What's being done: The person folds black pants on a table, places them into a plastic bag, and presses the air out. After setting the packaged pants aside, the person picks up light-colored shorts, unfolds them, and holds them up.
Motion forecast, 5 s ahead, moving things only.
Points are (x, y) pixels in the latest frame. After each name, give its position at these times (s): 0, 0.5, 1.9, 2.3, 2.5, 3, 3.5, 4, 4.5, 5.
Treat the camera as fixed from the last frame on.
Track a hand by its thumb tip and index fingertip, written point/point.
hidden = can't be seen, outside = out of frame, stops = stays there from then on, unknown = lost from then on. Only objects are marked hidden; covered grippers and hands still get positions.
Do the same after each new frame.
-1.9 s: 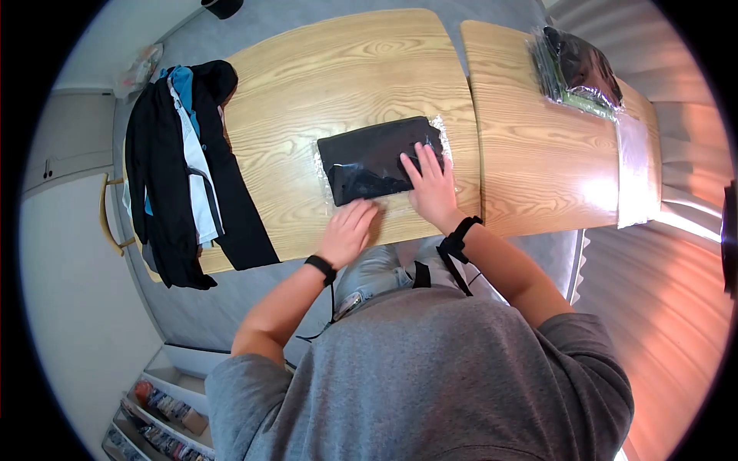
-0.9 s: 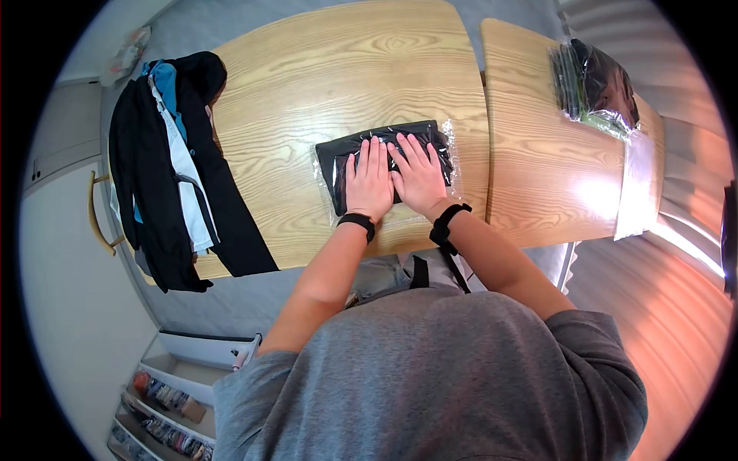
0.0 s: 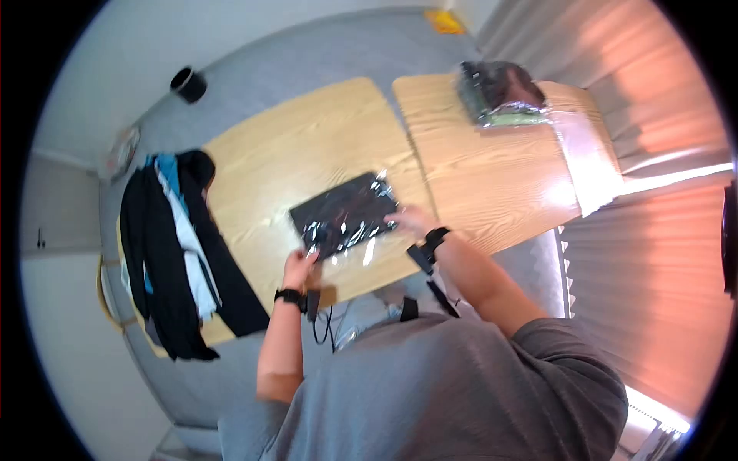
black garment packed in clear plastic: (346, 216) (418, 202) (509, 79) stops
black pants with straps: (156, 254) (156, 254) (156, 254) (156, 254) (156, 254) (158, 255) (151, 241) (271, 236) (334, 234) (426, 280)
left hand: (317, 249)/(312, 251) (380, 228)/(371, 236) (462, 104)/(441, 96) (321, 212)/(301, 202) (262, 254)/(243, 250) (188, 289)/(182, 286) (166, 271)/(159, 272) (356, 256)/(355, 237) (289, 205)/(268, 205) (456, 252)/(444, 244)
right hand: (386, 215)/(385, 214) (465, 198)/(460, 201) (552, 100)/(561, 101) (546, 130)/(550, 120) (511, 159)/(515, 147) (471, 199)/(472, 186) (430, 224)/(429, 213) (382, 217)/(369, 223) (402, 251)/(405, 242) (462, 268)/(465, 271)

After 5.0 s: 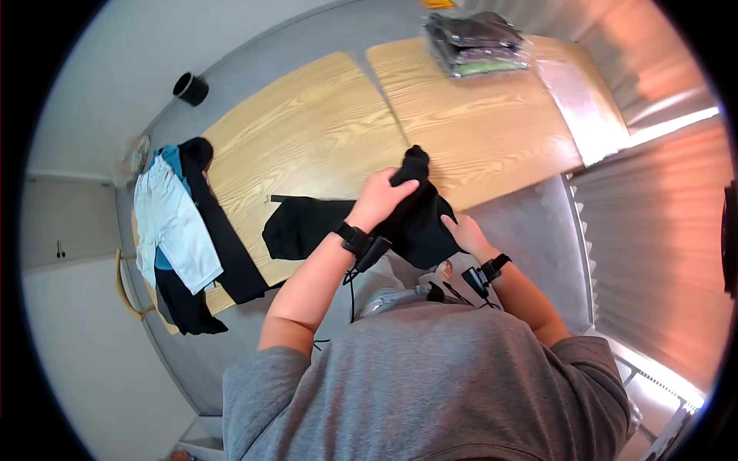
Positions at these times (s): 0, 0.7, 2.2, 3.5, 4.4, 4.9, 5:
black pants with straps: (398, 221) (631, 297) (641, 271) (626, 262) (475, 209) (373, 185) (370, 182)
left hand: (416, 180)/(407, 177) (652, 269)/(648, 257) (658, 263)/(654, 252) (666, 278)/(686, 270) (365, 157)/(343, 137) (288, 201)/(262, 188) (307, 199)/(291, 178)
right hand: (443, 212)/(451, 218) (641, 303)/(639, 289) (657, 265)/(658, 254) (568, 283)/(585, 273) (554, 220)/(556, 213) (462, 147)/(474, 147) (459, 149)/(468, 156)

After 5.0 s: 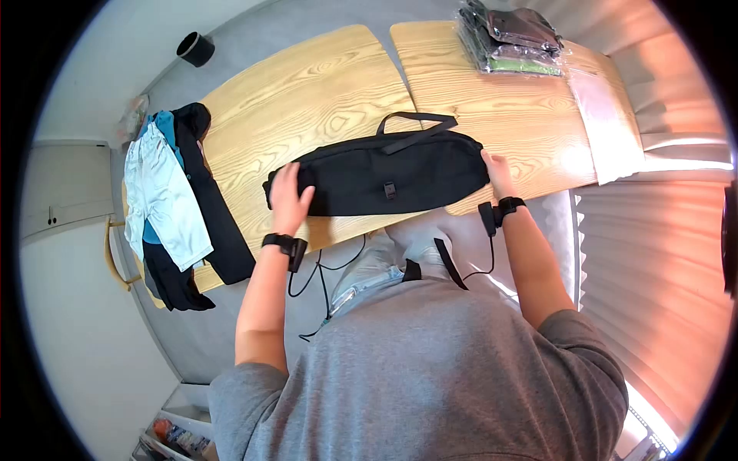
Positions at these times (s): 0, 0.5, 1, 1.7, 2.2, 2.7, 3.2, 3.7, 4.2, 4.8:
black pants with straps: (381, 173) (384, 170) (389, 163) (399, 166) (377, 169) (335, 177) (334, 181) (343, 177) (356, 181) (366, 180)
left hand: (310, 186)/(295, 161) (347, 150)/(344, 142) (346, 136)/(340, 129) (413, 181)/(407, 152) (384, 206)/(380, 181) (370, 202)/(366, 186) (335, 191)/(335, 170) (327, 187)/(322, 164) (387, 147)/(379, 122) (386, 139)/(368, 135)
right hand: (478, 149)/(484, 155) (469, 148)/(479, 145) (471, 140)/(488, 134) (488, 140)/(495, 142) (428, 147)/(447, 121) (301, 210)/(302, 178) (362, 177)/(356, 154) (367, 182)/(362, 159) (400, 195)/(407, 203) (419, 197)/(424, 206)

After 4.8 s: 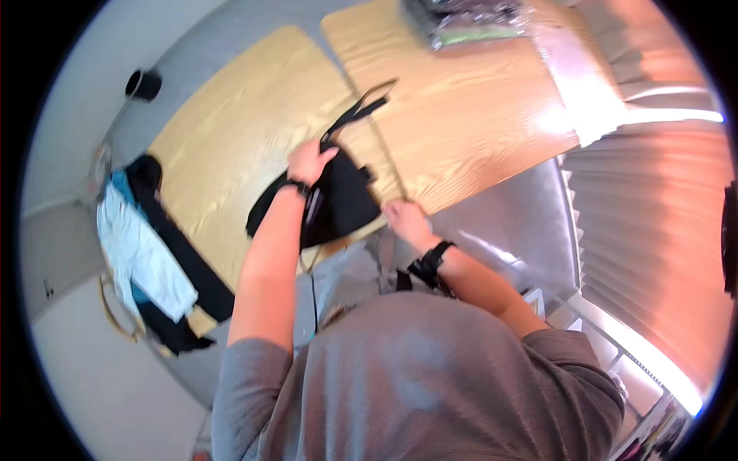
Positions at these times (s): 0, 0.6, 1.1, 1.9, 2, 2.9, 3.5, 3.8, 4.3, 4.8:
black pants with straps: (323, 198) (346, 174) (343, 166) (325, 172) (325, 172) (315, 191) (348, 187) (410, 156) (423, 160) (428, 154)
clear plastic bag: (580, 86) (580, 86) (579, 81) (553, 95) (541, 99) (221, 264) (245, 234) (270, 193) (282, 171) (279, 177)
left hand: (335, 148)/(317, 147) (339, 125)/(322, 100) (347, 159)/(339, 135) (465, 134)/(468, 114) (471, 140)/(473, 118) (235, 319)/(225, 304) (237, 287)/(231, 274) (242, 231)/(240, 222) (259, 207)/(247, 192) (322, 244)/(316, 220)
right hand: (383, 205)/(390, 212) (564, 106)/(563, 109) (565, 99)/(563, 99) (535, 117)/(532, 121) (513, 130)/(511, 134) (291, 189)/(273, 163) (335, 171)/(337, 163) (412, 127)/(411, 136) (442, 121)/(433, 133) (463, 132)/(441, 132)

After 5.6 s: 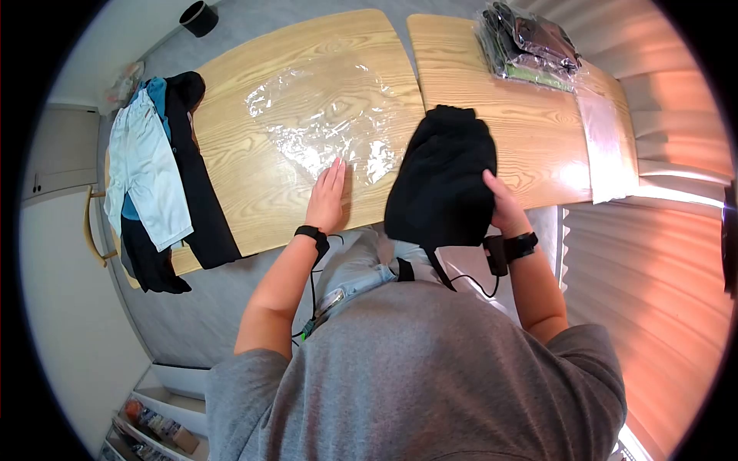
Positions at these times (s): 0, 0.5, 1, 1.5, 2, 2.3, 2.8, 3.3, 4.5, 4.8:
black pants with straps: (444, 179) (394, 192) (384, 186) (371, 161) (344, 140) (340, 144) (339, 141) (348, 124) (341, 111) (333, 127)
clear plastic bag: (329, 121) (324, 109) (333, 118) (316, 105) (304, 110) (309, 112) (320, 113) (322, 111) (326, 104) (328, 122)
left hand: (334, 192)/(343, 161) (336, 180)/(339, 145) (335, 190)/(344, 157) (332, 191)/(343, 163) (331, 199)/(342, 176) (311, 198)/(306, 183) (296, 193)/(290, 192) (317, 184)/(313, 181) (323, 183)/(317, 188) (332, 196)/(331, 201)
right hand: (486, 166)/(465, 161) (409, 168)/(400, 170) (394, 153)/(386, 168) (386, 127)/(381, 137) (361, 102)/(353, 114) (350, 138)/(367, 107) (355, 128)/(356, 126) (368, 122)/(388, 98) (353, 144)/(377, 125) (347, 152)/(346, 152)

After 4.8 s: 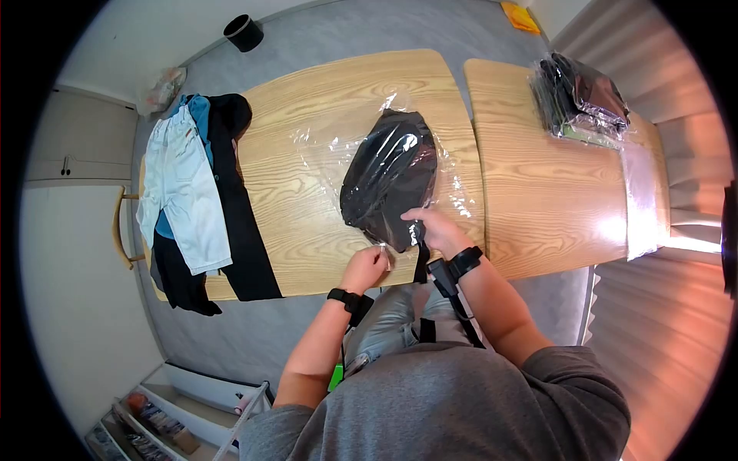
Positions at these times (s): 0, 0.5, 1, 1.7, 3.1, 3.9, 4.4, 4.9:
black pants with straps: (390, 180) (375, 168) (384, 177) (388, 193) (405, 211) (368, 205) (355, 209) (334, 191)
clear plastic bag: (384, 173) (384, 179) (388, 183) (387, 186) (391, 191) (372, 204) (354, 200) (348, 195)
left hand: (383, 252)/(382, 256) (395, 268)/(396, 274) (409, 275)/(409, 281) (346, 131)/(334, 121) (415, 278)/(401, 285) (396, 290)/(390, 296) (410, 285)/(399, 267) (426, 272)/(409, 259)
right hand: (404, 211)/(403, 210) (388, 206)/(381, 200) (409, 192)/(426, 177) (408, 172)/(410, 162) (434, 198)/(428, 189) (393, 191)/(377, 197) (376, 221)/(376, 220) (352, 203)/(351, 193)

